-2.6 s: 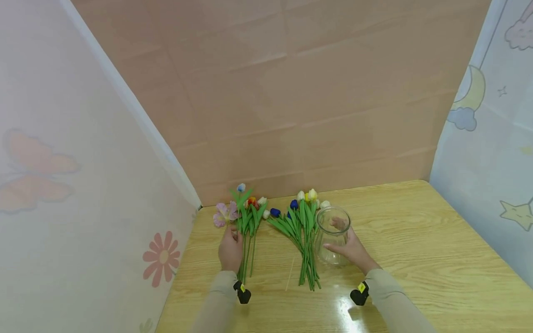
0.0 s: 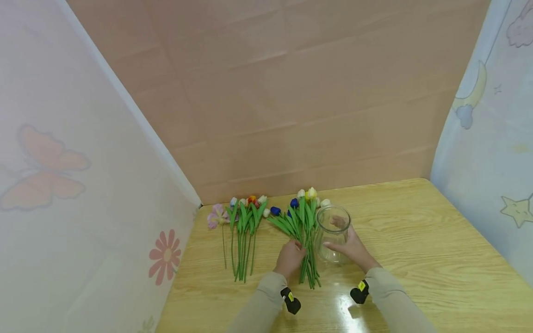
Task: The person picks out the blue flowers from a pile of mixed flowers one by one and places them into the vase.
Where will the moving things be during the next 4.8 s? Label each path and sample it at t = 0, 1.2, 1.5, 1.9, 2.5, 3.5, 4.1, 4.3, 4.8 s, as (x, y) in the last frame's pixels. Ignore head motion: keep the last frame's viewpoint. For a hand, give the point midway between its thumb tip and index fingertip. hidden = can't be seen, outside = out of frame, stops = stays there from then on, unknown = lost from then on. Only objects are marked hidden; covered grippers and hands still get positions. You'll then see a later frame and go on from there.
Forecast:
white tulip: (304, 228) (243, 209) (238, 214) (236, 226) stops
left hand: (309, 251) (250, 227) (243, 234) (242, 243) (235, 254) (298, 249) (316, 264) (312, 259) (309, 258)

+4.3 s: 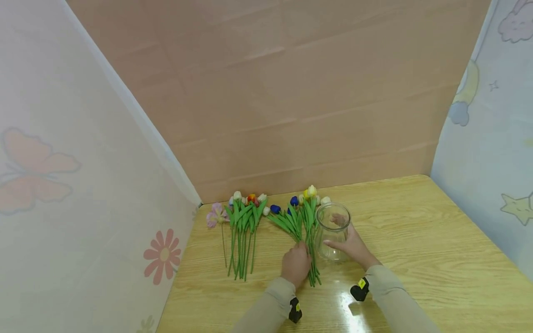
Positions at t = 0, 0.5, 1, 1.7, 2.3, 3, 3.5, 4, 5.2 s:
pale yellow tulip: (310, 224) (310, 224) (310, 225) (296, 211) (242, 217) (243, 227) stops
left hand: (312, 258) (309, 256) (312, 260) (298, 229) (245, 234) (245, 242) (286, 234) (314, 259) (309, 245)

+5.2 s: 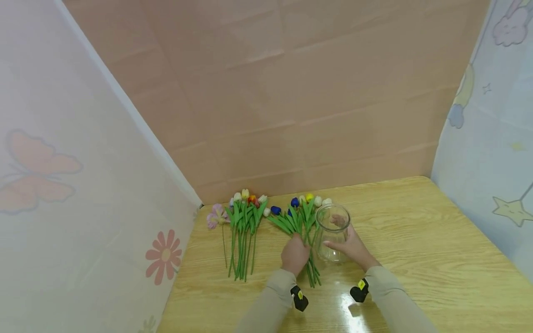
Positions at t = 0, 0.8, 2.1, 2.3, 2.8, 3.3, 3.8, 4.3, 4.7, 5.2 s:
bright yellow tulip: (306, 229) (267, 201) (251, 228) stops
white tulip: (311, 231) (311, 231) (311, 231) (311, 231) (311, 231) (309, 231) (303, 229) (282, 199) (231, 204) (229, 231)
left hand: (309, 246) (269, 221) (252, 255) (263, 245) (301, 256) (308, 259) (305, 242) (284, 215) (238, 216) (234, 243)

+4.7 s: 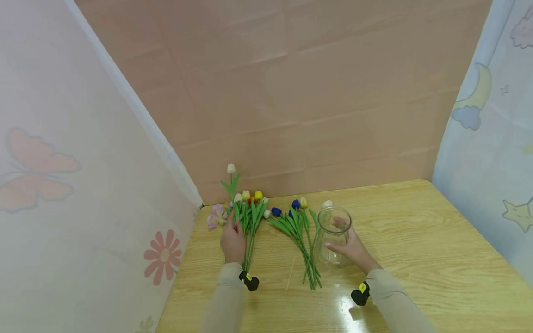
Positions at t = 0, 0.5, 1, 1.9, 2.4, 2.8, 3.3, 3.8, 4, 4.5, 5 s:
white tulip: (232, 204) (229, 232) stops
pale yellow tulip: (308, 233) (308, 233) (308, 233) (308, 233) (309, 233) (304, 233) (294, 216) (244, 206) (237, 213) (236, 227) (236, 227)
left hand: (239, 217) (234, 244) (234, 248) (317, 262) (319, 263) (312, 254) (296, 232) (248, 227) (240, 232) (240, 244) (260, 238)

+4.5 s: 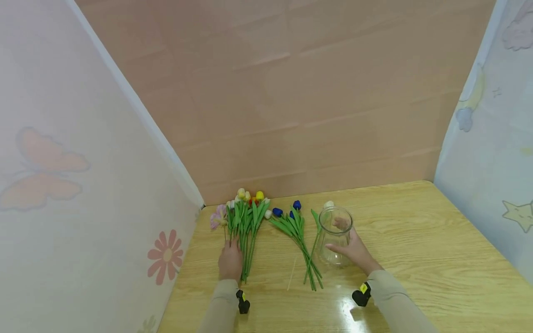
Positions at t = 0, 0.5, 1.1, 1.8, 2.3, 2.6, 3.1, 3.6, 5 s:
white tulip: (318, 236) (318, 236) (318, 236) (312, 231) (298, 207) (264, 201) (245, 221) (247, 227) (248, 228)
left hand: (242, 245) (262, 239) (312, 262) (308, 247) (296, 233) (267, 228) (247, 235) (248, 247) (318, 264)

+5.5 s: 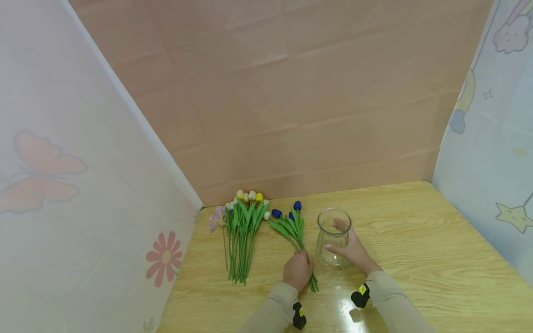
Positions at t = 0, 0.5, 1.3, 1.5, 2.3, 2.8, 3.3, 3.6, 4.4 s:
white tulip: (291, 239) (293, 230) (253, 211) (250, 217) (244, 225) stops
dark blue tulip: (295, 237) (295, 237) (295, 237) (295, 237) (295, 237) (295, 237) (295, 237) (294, 241) (279, 208)
left hand: (314, 267) (306, 239) (262, 231) (256, 236) (243, 249) (276, 237) (303, 262) (302, 265) (291, 231)

